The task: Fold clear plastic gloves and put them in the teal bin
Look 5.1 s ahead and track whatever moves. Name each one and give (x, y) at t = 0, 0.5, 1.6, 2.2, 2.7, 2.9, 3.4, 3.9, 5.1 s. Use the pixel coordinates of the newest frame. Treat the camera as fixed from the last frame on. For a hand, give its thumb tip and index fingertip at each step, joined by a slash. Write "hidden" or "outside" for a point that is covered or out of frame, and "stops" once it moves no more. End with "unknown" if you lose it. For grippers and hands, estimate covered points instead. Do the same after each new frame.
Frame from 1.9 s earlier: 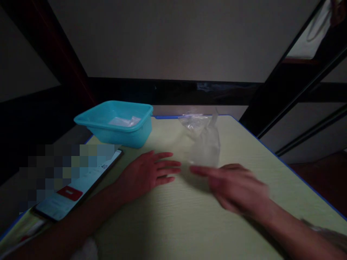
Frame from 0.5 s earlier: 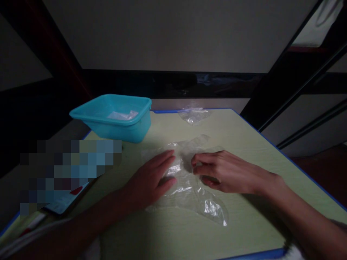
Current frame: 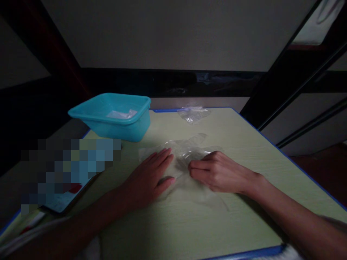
clear plastic glove: (184, 170) (183, 166) (189, 171) (187, 174) (189, 173) (189, 174) (186, 177) stops
left hand: (172, 179)/(175, 158) (172, 177)/(175, 159) (171, 184)/(177, 161) (172, 190)/(177, 162) (171, 188)/(177, 162) (170, 189)/(177, 162) (175, 172)/(176, 156) (179, 182)/(175, 156) (173, 184)/(173, 157)
right hand: (193, 173)/(197, 180) (187, 167)/(193, 173) (214, 149)/(203, 151) (184, 183)/(180, 154) (187, 157)/(187, 138) (191, 150)/(192, 136) (183, 152)/(177, 141) (178, 159)/(178, 142) (193, 147)/(191, 135)

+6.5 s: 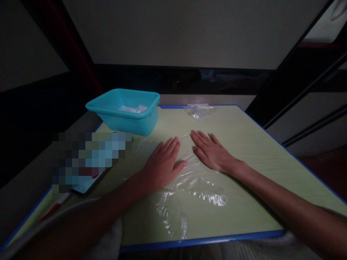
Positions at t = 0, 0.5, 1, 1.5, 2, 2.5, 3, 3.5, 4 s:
clear plastic glove: (185, 170) (187, 162) (189, 159) (191, 162) (190, 161) (190, 162) (192, 164) (191, 165) (188, 163)
left hand: (184, 162)/(179, 144) (171, 155)/(168, 140) (174, 153)/(169, 137) (197, 177)/(196, 155) (190, 183)/(187, 155) (192, 173)/(190, 151) (199, 183)/(191, 154) (195, 182)/(188, 153) (180, 172)/(177, 147)
right hand: (193, 148)/(191, 135) (200, 140)/(197, 130) (200, 178)/(196, 146) (200, 183)/(194, 148) (203, 182)/(195, 147) (200, 192)/(188, 146) (203, 205)/(189, 150) (208, 213)/(188, 152) unknown

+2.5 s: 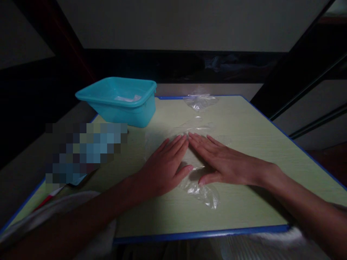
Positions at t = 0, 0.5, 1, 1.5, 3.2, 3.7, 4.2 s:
clear plastic glove: (190, 155) (191, 157) (190, 157) (188, 155) (197, 151) (198, 150) (197, 148)
left hand: (191, 166)/(190, 144) (199, 176)/(191, 147) (194, 175)/(188, 145) (179, 165)/(176, 139) (178, 183)/(188, 167) (178, 187)/(188, 168) (175, 191)/(190, 166)
right hand: (199, 185)/(187, 138) (202, 198)/(188, 142) (207, 207)/(187, 145) unknown

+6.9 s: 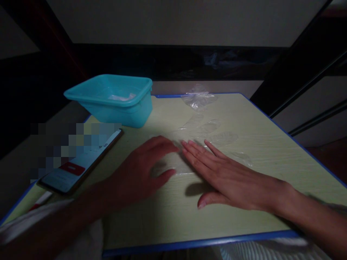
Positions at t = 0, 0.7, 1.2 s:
left hand: (172, 168)/(179, 152) (189, 216)/(195, 170) (168, 210)/(181, 157)
right hand: (193, 210)/(180, 153) (192, 197)/(186, 150) (192, 197)/(185, 148)

